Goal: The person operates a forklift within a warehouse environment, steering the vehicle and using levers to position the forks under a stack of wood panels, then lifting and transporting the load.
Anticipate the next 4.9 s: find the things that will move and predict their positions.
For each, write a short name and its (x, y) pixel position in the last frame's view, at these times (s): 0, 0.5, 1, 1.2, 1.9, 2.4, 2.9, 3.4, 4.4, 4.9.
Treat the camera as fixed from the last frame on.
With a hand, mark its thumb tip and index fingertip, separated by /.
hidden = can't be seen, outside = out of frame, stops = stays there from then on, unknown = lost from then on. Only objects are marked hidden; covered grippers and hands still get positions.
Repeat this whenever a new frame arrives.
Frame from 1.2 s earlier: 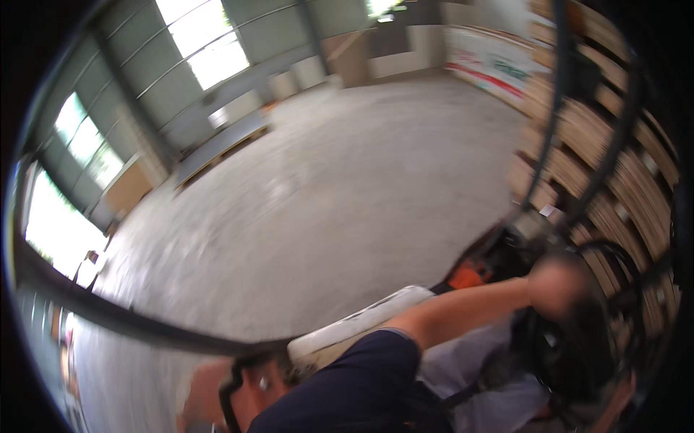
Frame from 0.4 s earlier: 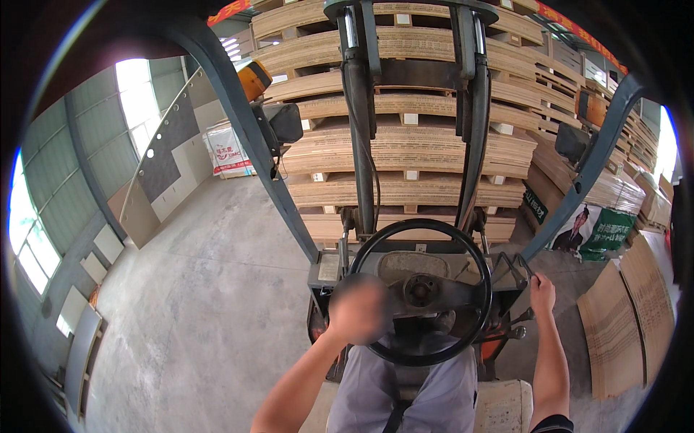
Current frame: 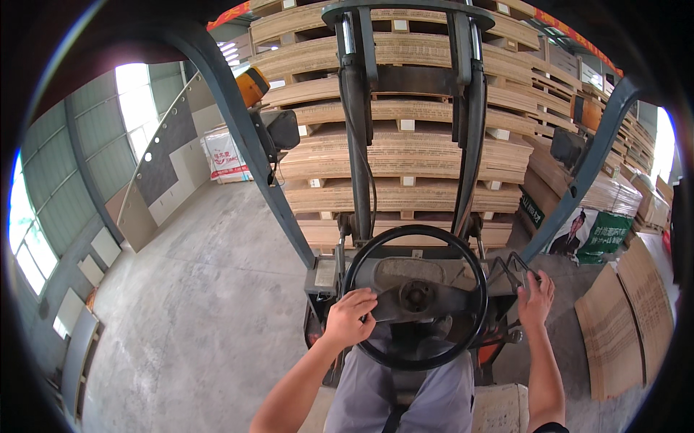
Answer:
black steering wheel: (415, 298) (416, 295) (416, 295) (417, 296) (415, 295) (412, 291) (404, 285) (404, 290) stops
bent hydraulic tilt lever with knob: (525, 267) (506, 243) (520, 262) (521, 270) (520, 267) (516, 270) (494, 255) (504, 273) (504, 273) (495, 263)
bent hydraulic lift lever with knob: (507, 273) (507, 273) (507, 273) (507, 273) (507, 273) (507, 273) (507, 273) (480, 286) (481, 284) (487, 270)
tall stack of wood panels: (406, 146) (406, 146) (406, 146) (406, 146) (414, 145) (415, 150) (410, 159) (409, 167) (401, 169) (401, 166)
left hand: (368, 311)/(375, 303) (369, 310)/(376, 301) (369, 309)/(376, 300) (369, 308)/(376, 300) (366, 305)/(373, 295) (365, 298)/(372, 290) stops
right hand: (523, 290)/(529, 276) (512, 252)/(519, 239) (522, 264)/(522, 262) (529, 276)/(528, 275) (527, 275)/(527, 273) (524, 278)/(523, 274) (491, 258)/(494, 252) (483, 292)/(489, 282) (483, 293)/(489, 283) (500, 266)/(501, 270)

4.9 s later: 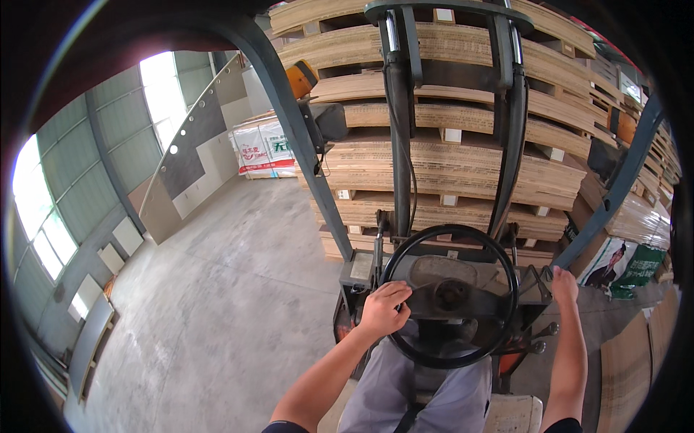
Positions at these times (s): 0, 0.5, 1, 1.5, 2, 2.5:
black steering wheel: (449, 296) (447, 294) (439, 297) (436, 294) (435, 294) (427, 322)
bent hydraulic tilt lever with knob: (549, 272) (550, 289) stops
bent hydraulic lift lever with knob: (539, 281) (547, 303) (554, 298) stops
black gear shift lever: hidden hidden (567, 315) (542, 385) (545, 389) (534, 419)
tall stack of wood panels: (450, 153) (456, 155) (490, 143) (506, 152) stops
left hand: (402, 302)/(409, 291) (398, 307)/(404, 297) (377, 306)/(385, 292) (380, 295)/(388, 284) (379, 294)/(385, 285) (365, 325)/(370, 314)
right hand: (554, 276)/(554, 280) (548, 309)/(548, 313) (533, 314)/(538, 310) (506, 401)/(507, 400) (507, 407)/(509, 407) (500, 432)/(503, 431)

